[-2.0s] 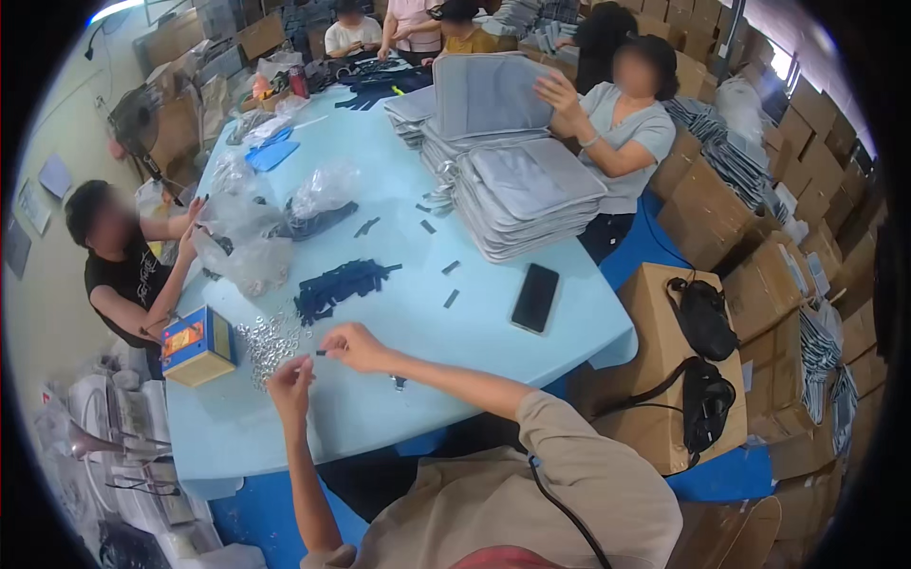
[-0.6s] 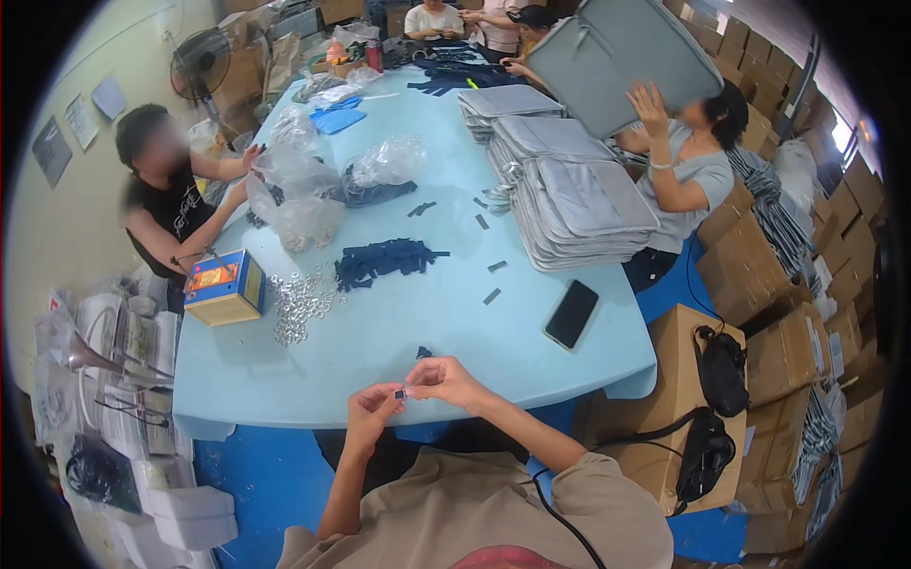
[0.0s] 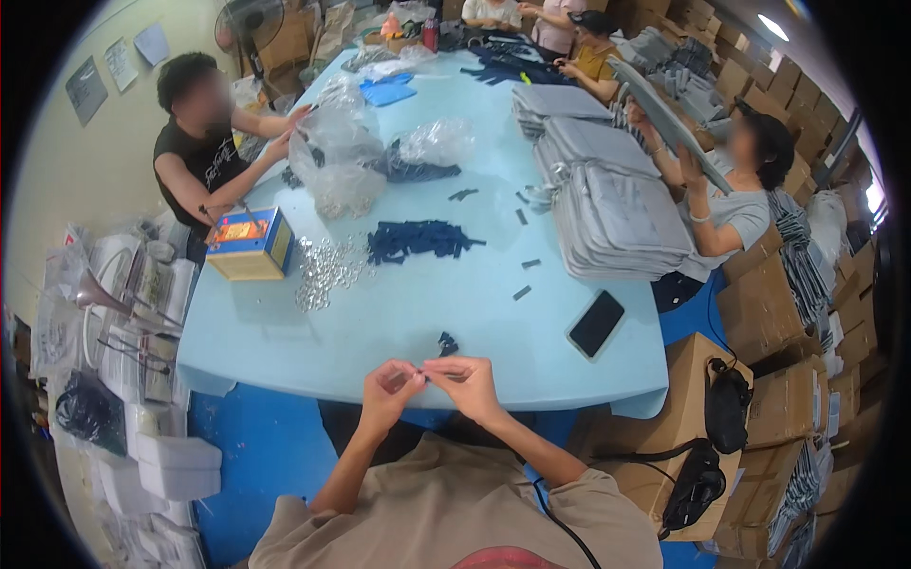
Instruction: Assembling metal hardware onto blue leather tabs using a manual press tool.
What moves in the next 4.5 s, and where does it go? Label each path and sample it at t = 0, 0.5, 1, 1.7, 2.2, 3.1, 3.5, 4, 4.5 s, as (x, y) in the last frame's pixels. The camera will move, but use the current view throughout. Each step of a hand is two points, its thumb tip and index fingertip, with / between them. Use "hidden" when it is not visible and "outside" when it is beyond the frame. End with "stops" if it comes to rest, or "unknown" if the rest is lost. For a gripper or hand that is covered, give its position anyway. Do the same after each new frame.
left hand: (420, 377)/(418, 372) (417, 379)/(416, 366) (421, 384)/(423, 375) (424, 389)/(422, 376) (423, 385)/(422, 372) (224, 202)/(223, 195) stops
right hand: (427, 374)/(425, 364) (431, 386)/(429, 368) (435, 383)/(433, 374) (437, 385)/(436, 376) (436, 383)/(435, 374) (492, 341)/(492, 340) stops

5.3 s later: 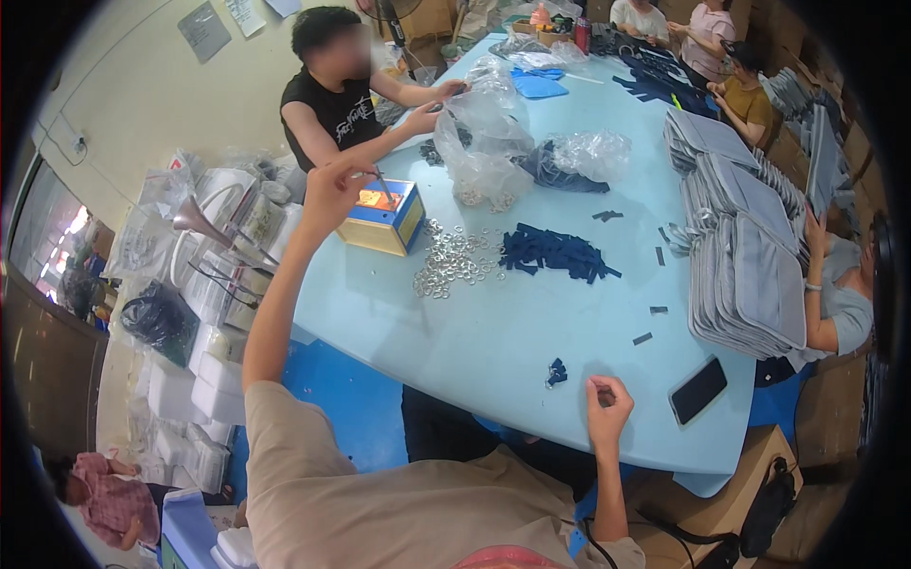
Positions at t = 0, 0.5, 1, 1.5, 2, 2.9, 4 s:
dark blue tab: (367, 174) (491, 337) (529, 384) (534, 395) (540, 397) (550, 387) (550, 387)
silver metal D-ring: hidden (483, 330) (520, 380) (526, 393) (533, 397) (544, 387) (544, 387)
left hand: (368, 180)/(370, 169) (484, 336)/(481, 324) (520, 386)/(517, 373) (523, 393)/(517, 386) (496, 331)/(495, 324) (434, 295)/(437, 287) (496, 372)/(500, 366)
right hand: (592, 381)/(593, 379) (539, 375)/(541, 370) (532, 395)/(544, 384) (540, 401)/(556, 386) (546, 398)/(551, 387) (531, 264)/(534, 260) (527, 374)/(521, 367)

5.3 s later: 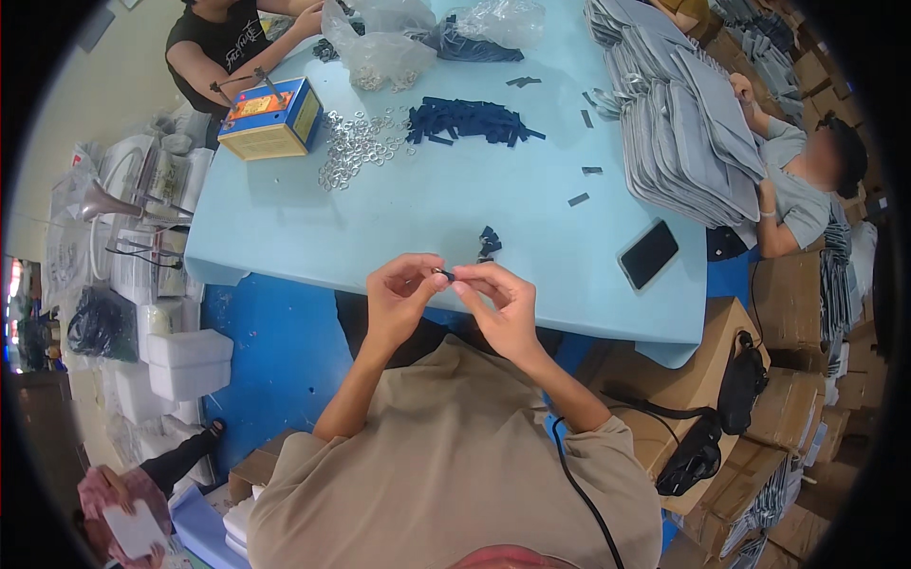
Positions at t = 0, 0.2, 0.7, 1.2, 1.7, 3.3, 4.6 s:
dark blue tab: (447, 276) (453, 274) (470, 267) (252, 82) hidden hidden (434, 227)
silver metal D-ring: (437, 270) (443, 269) hidden hidden hidden hidden (424, 225)
left hand: (442, 277)/(439, 262) (448, 278)/(447, 262) (454, 272)/(453, 260) (242, 93)/(246, 83) (230, 83)/(231, 76) (235, 82)/(237, 69) (431, 232)/(418, 208)
right hand: (461, 282)/(457, 272) (463, 283)/(462, 268) (473, 273)/(481, 265) (509, 254)/(511, 254) (515, 256)/(516, 257) (513, 254)/(514, 254) (443, 236)/(452, 221)

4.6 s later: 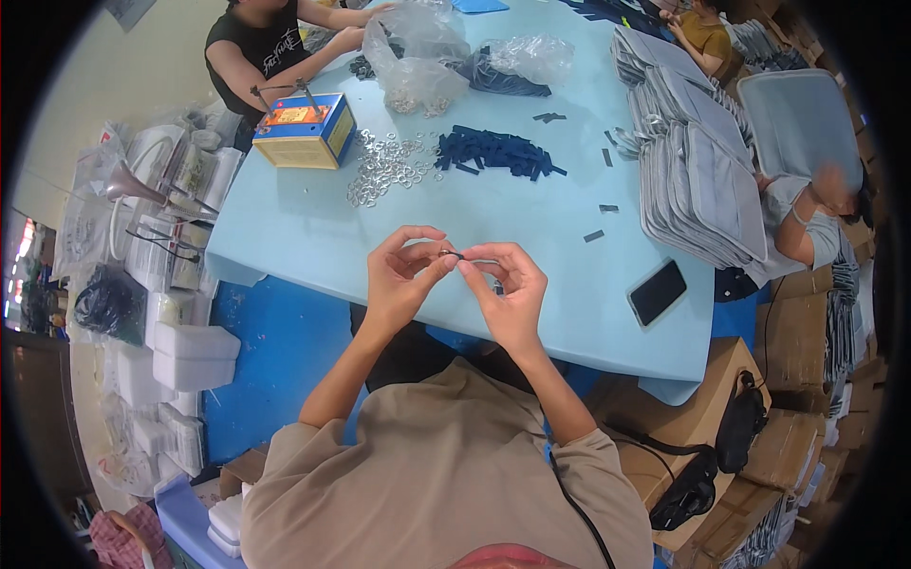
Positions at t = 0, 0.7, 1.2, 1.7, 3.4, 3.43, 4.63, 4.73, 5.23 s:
dark blue tab: (455, 255) (471, 266) (492, 285) (501, 284) hidden hidden hidden hidden hidden
silver metal D-ring: (446, 252) (462, 266) (485, 286) (494, 282) hidden hidden hidden hidden hidden
left hand: (453, 259)/(442, 235) (456, 274)/(443, 252) (403, 212)/(400, 205) (380, 194)/(380, 188) (455, 275)/(461, 268) (456, 275)/(461, 268) (450, 295)/(447, 286) (452, 294)/(450, 285) (451, 286)/(447, 282)
right hand: (464, 264)/(473, 250) (476, 268)/(492, 253) (495, 287)/(501, 273) (502, 204)/(507, 192) (464, 272)/(465, 268) (463, 272)/(464, 268) (464, 298)/(464, 291) (465, 295)/(467, 289) (465, 290)/(466, 281)

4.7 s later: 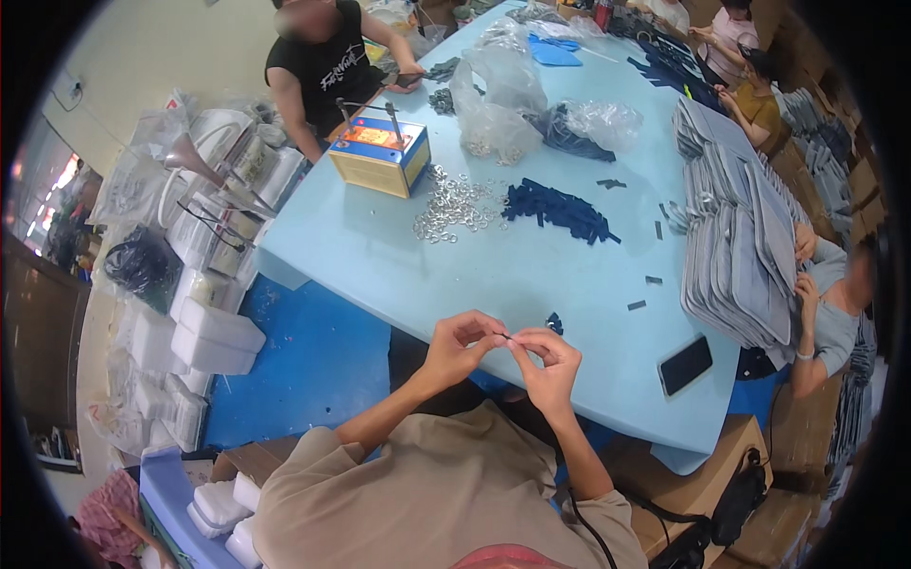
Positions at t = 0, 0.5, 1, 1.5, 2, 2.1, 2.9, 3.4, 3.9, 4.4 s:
dark blue tab: (507, 337) (507, 330) (392, 145) hidden hidden hidden hidden (442, 232) (498, 318) (505, 329)
silver metal D-ring: hidden hidden hidden hidden hidden hidden hidden (436, 225) (491, 310) (497, 323)
left hand: (500, 340)/(500, 331) (500, 332)/(498, 328) (373, 153)/(377, 149) (360, 103)/(361, 100) (361, 104)/(364, 102) (355, 103)/(358, 103) (357, 107)/(358, 106) (435, 233)/(415, 231) (494, 320)/(475, 318) (504, 334)/(480, 334)
right hand: (513, 343)/(516, 338) (513, 339)/(516, 330) (536, 337)/(538, 334) (545, 350)/(545, 347) (544, 347)/(544, 344) (543, 349)/(545, 347) (543, 349)/(543, 346) (522, 328)/(526, 326) (511, 333)/(516, 322) (513, 339)/(522, 333)

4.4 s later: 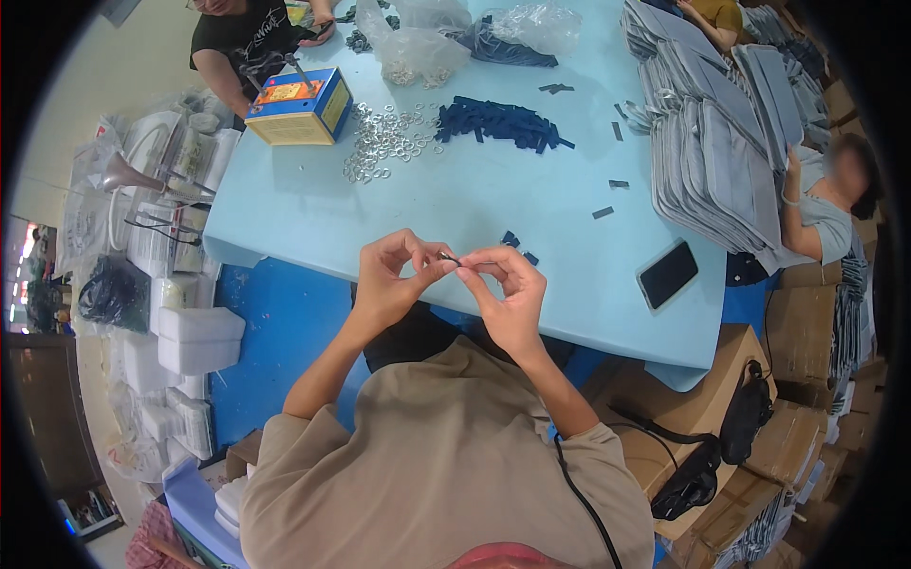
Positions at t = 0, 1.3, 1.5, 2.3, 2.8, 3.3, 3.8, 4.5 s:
dark blue tab: (453, 260) (466, 277) (468, 273) (515, 260) stops
silver metal D-ring: (443, 255) (455, 277) (457, 272) (507, 261) stops
dark blue tab: hidden hidden hidden hidden hidden hidden (437, 248) (456, 294)
silver metal D-ring: hidden hidden hidden hidden hidden (394, 236) (425, 243) (461, 287)
left hand: (450, 265)/(422, 271) (450, 281)/(431, 282) (450, 269)/(434, 267) (381, 177)/(380, 167) (368, 177)/(372, 173) (387, 239)/(389, 231) (418, 243)/(419, 234) (453, 290)/(459, 282)
right hand: (461, 270)/(469, 261) (474, 280)/(491, 264) (471, 281)/(482, 256) (518, 261)/(520, 254) (459, 154)/(459, 143) (460, 140)/(452, 136) (451, 247)/(439, 241) (466, 289)/(466, 283)

